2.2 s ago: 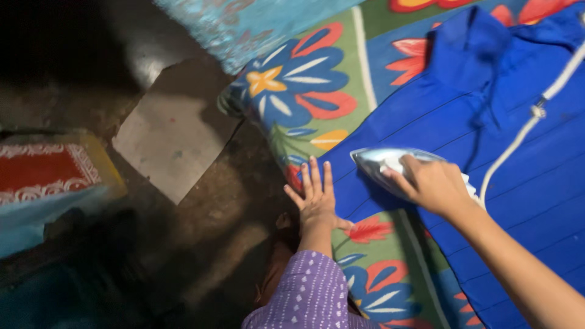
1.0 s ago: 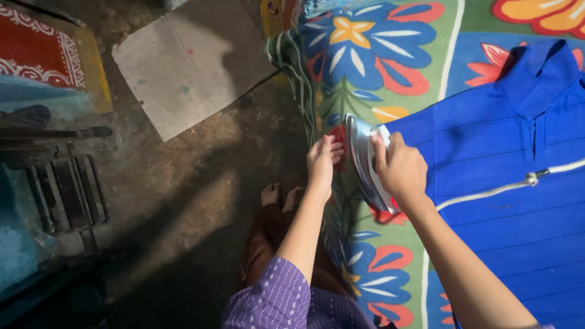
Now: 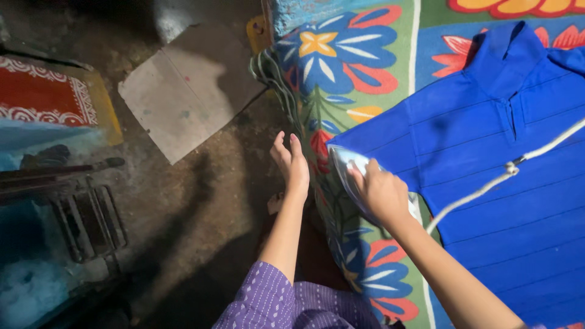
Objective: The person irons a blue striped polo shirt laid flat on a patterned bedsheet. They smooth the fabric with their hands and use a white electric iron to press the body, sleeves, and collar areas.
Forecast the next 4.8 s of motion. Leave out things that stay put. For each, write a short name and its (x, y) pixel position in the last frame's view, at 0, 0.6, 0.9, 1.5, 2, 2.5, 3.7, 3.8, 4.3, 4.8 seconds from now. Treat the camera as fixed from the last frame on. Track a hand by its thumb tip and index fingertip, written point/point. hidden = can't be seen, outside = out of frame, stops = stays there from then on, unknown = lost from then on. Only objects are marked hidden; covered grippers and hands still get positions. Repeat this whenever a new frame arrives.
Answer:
white electric iron: (361, 183) (392, 173) (381, 145) (405, 133) (428, 121) (460, 111) (481, 178) (481, 183) (491, 156) (473, 146)
left hand: (292, 136)/(281, 132) (362, 189)/(335, 139) (365, 195)/(331, 139) (367, 197)/(329, 139) (368, 200)/(325, 140) (365, 199)/(322, 140) (353, 200)/(308, 142) (351, 201)/(305, 148) (437, 229)/(428, 205) (447, 225)/(437, 201)
right hand: (351, 171)/(372, 175) (390, 161)/(407, 166) (377, 118)/(394, 127) (401, 109)/(417, 119) (429, 93)/(444, 107) (467, 81)/(481, 95) (493, 170)/(509, 169) (494, 181)/(507, 178) (489, 136)/(505, 135) (471, 125)/(483, 121)

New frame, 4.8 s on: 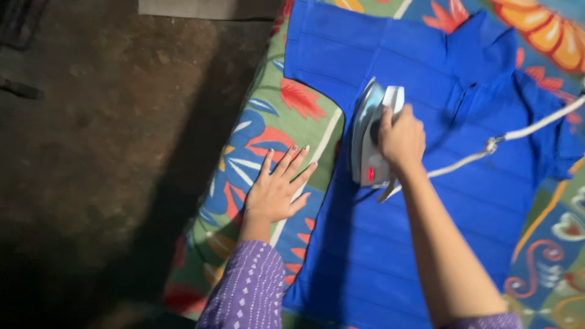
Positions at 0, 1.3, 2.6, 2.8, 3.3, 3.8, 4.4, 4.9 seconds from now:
white electric iron: (377, 135) (336, 187) (372, 223) (392, 219) (431, 222) (480, 234) (494, 209) (515, 143)
left hand: (309, 195)/(315, 161) (284, 281)/(282, 278) (310, 238)/(319, 184) (309, 238)/(320, 183) (308, 235)/(319, 180) (313, 234)/(322, 180) (400, 196)/(404, 152) (359, 142)/(345, 104)
right hand: (386, 106)/(398, 118) (354, 157)/(368, 168) (381, 197)/(391, 207) (403, 193)/(413, 204) (441, 196)/(452, 206) (489, 207)/(496, 219) (501, 184)/(507, 195) (525, 115)/(533, 126)

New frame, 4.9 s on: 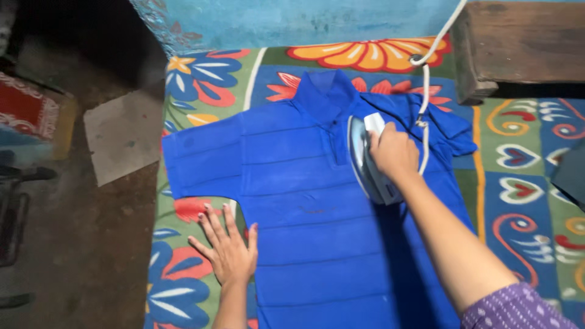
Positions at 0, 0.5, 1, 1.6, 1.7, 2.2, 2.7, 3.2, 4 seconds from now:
white electric iron: (373, 160) (372, 143) (370, 165) stops
left hand: (255, 228)/(222, 207) (254, 223)/(228, 199) (250, 220)/(224, 199) (466, 286)/(468, 245) (520, 259)/(533, 220) outside unknown
right hand: (372, 133)/(389, 135) (374, 118)/(392, 121) (382, 145)/(395, 138) (513, 262)/(518, 240) (564, 234)/(566, 209) unknown

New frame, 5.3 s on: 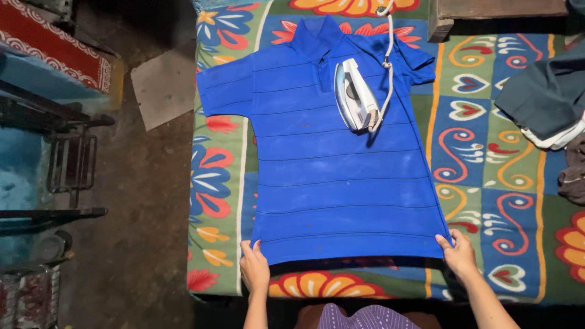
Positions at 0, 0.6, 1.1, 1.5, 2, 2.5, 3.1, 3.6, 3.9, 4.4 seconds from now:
white electric iron: (356, 97) (356, 97) (356, 97) (356, 97) (379, 109) (394, 96) (407, 80) (407, 74) (405, 70) (413, 62)
blue striped polo shirt: (334, 146) (333, 167) (335, 157) stops
left hand: (256, 244)/(252, 244) (256, 259)/(241, 259) (328, 148)/(312, 128) (325, 153)/(310, 132) (319, 155)/(305, 134) (319, 155)/(305, 135) (323, 153)/(308, 133) stops
right hand: (436, 235)/(439, 234) (439, 257)/(445, 255) (422, 74)/(427, 60) (429, 79)/(437, 70) (387, 118)/(396, 106) (396, 80)/(411, 88) (411, 65)/(426, 70) (409, 60)/(423, 62) (412, 67)/(424, 63) (430, 73)/(440, 63)

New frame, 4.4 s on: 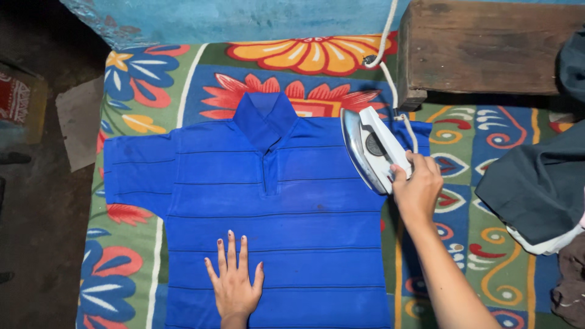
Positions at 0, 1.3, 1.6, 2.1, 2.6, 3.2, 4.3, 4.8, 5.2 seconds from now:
white electric iron: (375, 151) (373, 168) (373, 167) (382, 171) (393, 166) (397, 159) (426, 167) (407, 156) (399, 163)
right hand: (396, 168)/(408, 156) (417, 152)/(407, 136) (371, 157)/(397, 152) (383, 145)/(395, 153) (398, 142)/(413, 150) (402, 133)/(418, 141) (426, 140)/(440, 144) (406, 131)/(410, 147) (396, 138)/(409, 151)

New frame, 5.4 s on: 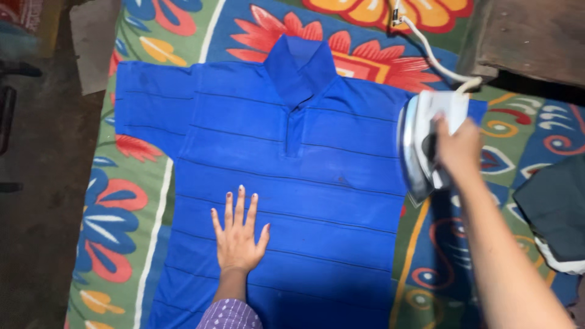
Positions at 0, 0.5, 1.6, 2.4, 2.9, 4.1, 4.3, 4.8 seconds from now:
white electric iron: (430, 144) (421, 131) (386, 158) (355, 107) (346, 122) (383, 145) (404, 132) (436, 136)
left hand: (269, 225)/(256, 193) (271, 225)/(258, 193) (267, 221)/(254, 189) (259, 222)/(244, 192) (270, 210)/(255, 189) (255, 213)/(241, 184) (256, 216)/(243, 188) (263, 222)/(250, 192)
right hand: (436, 117)/(448, 129) (430, 104)/(444, 113) (393, 131)/(408, 142) (360, 78)/(377, 86) (355, 92)/(372, 104) (395, 119)/(411, 127) (416, 107)/(433, 118) (441, 114)/(461, 119)

